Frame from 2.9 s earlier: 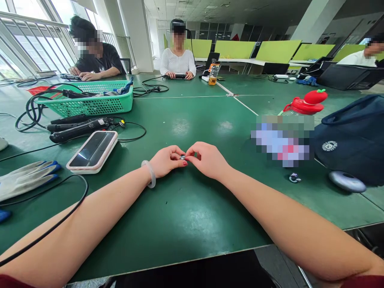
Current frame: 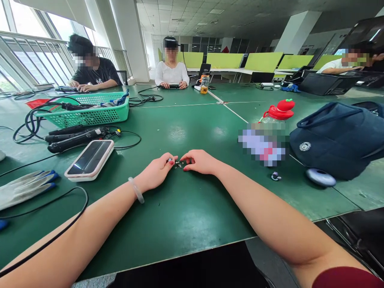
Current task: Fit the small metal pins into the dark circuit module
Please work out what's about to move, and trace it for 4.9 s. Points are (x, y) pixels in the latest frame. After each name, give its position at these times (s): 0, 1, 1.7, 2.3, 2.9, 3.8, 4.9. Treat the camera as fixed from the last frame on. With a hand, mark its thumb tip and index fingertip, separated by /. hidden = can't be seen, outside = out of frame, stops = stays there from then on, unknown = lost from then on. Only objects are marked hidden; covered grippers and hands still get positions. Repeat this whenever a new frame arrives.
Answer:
left hand: (177, 160)/(175, 165) (171, 157)/(175, 152) (175, 166)/(181, 155) (178, 168)/(180, 152) (173, 162)/(178, 152) (172, 162)/(177, 156) (172, 161)/(176, 156)
right hand: (184, 170)/(180, 163) (180, 164)/(180, 163) (179, 160)/(180, 164) (177, 162)/(179, 165) (182, 156)/(179, 160) (180, 167)/(176, 167) (179, 169)/(179, 171)

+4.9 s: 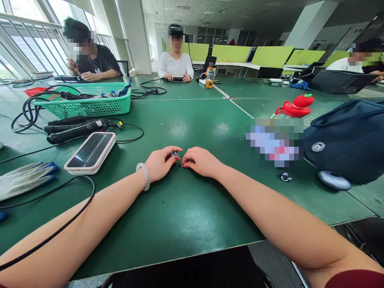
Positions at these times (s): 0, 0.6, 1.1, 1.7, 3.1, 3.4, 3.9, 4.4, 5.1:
dark circuit module: (175, 154) (174, 154) (173, 155) (177, 159) (177, 161) (178, 159) (178, 163) (174, 152) (174, 152)
left hand: (177, 157)/(181, 151) (176, 156)/(181, 150) (176, 158)/(177, 152) (181, 164)/(180, 158) (184, 167)/(181, 162) (184, 165)/(180, 160) (185, 169)/(181, 163) (181, 155)/(179, 150) (179, 155)/(179, 149)
right hand: (184, 165)/(184, 167) (182, 163)/(183, 164) (183, 161)/(184, 164) (186, 157)/(186, 162) (182, 158)/(181, 161) (182, 155)/(180, 159) (180, 160)/(183, 159) (186, 161)/(182, 160) (181, 160)/(181, 162)

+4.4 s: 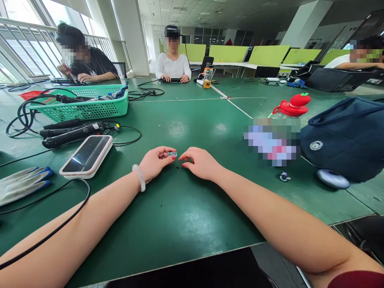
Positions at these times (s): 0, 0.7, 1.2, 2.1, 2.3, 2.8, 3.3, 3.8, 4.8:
dark circuit module: (172, 154) (171, 154) (173, 157) (175, 156) (176, 158) stops
left hand: (178, 157)/(177, 152) (177, 157)/(177, 151) (179, 161)/(179, 155) (179, 160)/(181, 154) (179, 161)/(181, 154) (180, 162)/(182, 155) (181, 165)/(182, 158) (182, 167)/(181, 161) (181, 159)/(186, 152)
right hand: (184, 163)/(180, 161) (179, 162)/(179, 164) (180, 157)/(178, 158) (188, 163)/(191, 167) (186, 162)/(189, 165) (187, 161)/(189, 164) (190, 156)/(190, 160) (183, 159)/(182, 162) (177, 162)/(181, 161)

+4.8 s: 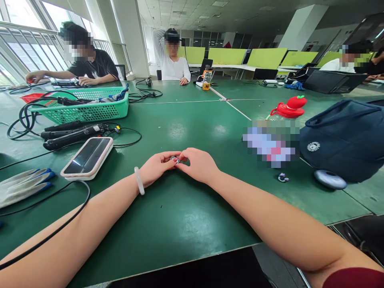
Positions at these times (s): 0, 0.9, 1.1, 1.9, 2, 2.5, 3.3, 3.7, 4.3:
left hand: (181, 160)/(185, 153) (128, 152)/(131, 151) (127, 152)/(128, 151) (133, 149)/(133, 150) (132, 148)/(133, 150) (168, 155)/(169, 157) (172, 151)/(171, 153) (170, 155)/(172, 153) (174, 156)/(176, 154)
right hand: (177, 163)/(181, 162) (185, 156)/(187, 159) (187, 155)/(188, 158) (188, 156)/(188, 159) (188, 156)/(187, 159) (182, 169)/(180, 162) (180, 169)/(177, 158) (179, 169)/(178, 166) (181, 163)/(181, 162)

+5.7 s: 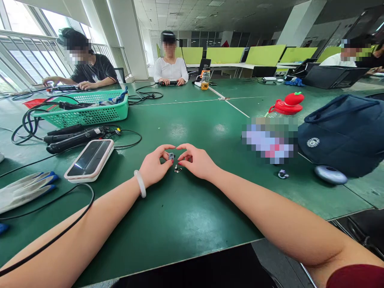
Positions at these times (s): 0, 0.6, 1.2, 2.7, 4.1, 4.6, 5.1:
left hand: (172, 160)/(174, 148) (170, 157)/(172, 151) (170, 158)/(170, 152) (172, 159)/(170, 155) (173, 161)/(171, 156) stops
right hand: (181, 162)/(176, 150) (177, 166)/(177, 168) (178, 165)/(179, 168) (174, 171)/(171, 165) (176, 166)/(175, 169) (179, 164)/(173, 166) (178, 159)/(173, 161)

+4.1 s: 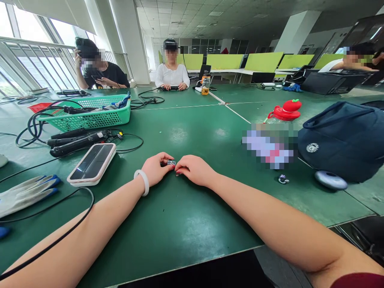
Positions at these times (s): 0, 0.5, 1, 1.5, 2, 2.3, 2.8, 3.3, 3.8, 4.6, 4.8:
left hand: (174, 165)/(173, 161) (174, 166)/(173, 161) (179, 168)/(174, 162) (179, 164)/(174, 162) (178, 164)/(173, 163) (179, 165)/(174, 163) (179, 164)/(172, 163) (178, 163)/(173, 163) (177, 162)/(173, 162) (176, 158)/(175, 157) (175, 157)/(175, 153)
right hand: (177, 171)/(176, 173) (180, 169)/(174, 170) (179, 164)/(175, 165) (178, 162)/(175, 163) (179, 161)/(176, 163) (179, 161)/(176, 163) (179, 162)/(177, 163) (178, 162)/(178, 163) (177, 165)/(176, 163) (180, 162)/(176, 162) (179, 166)/(176, 167)

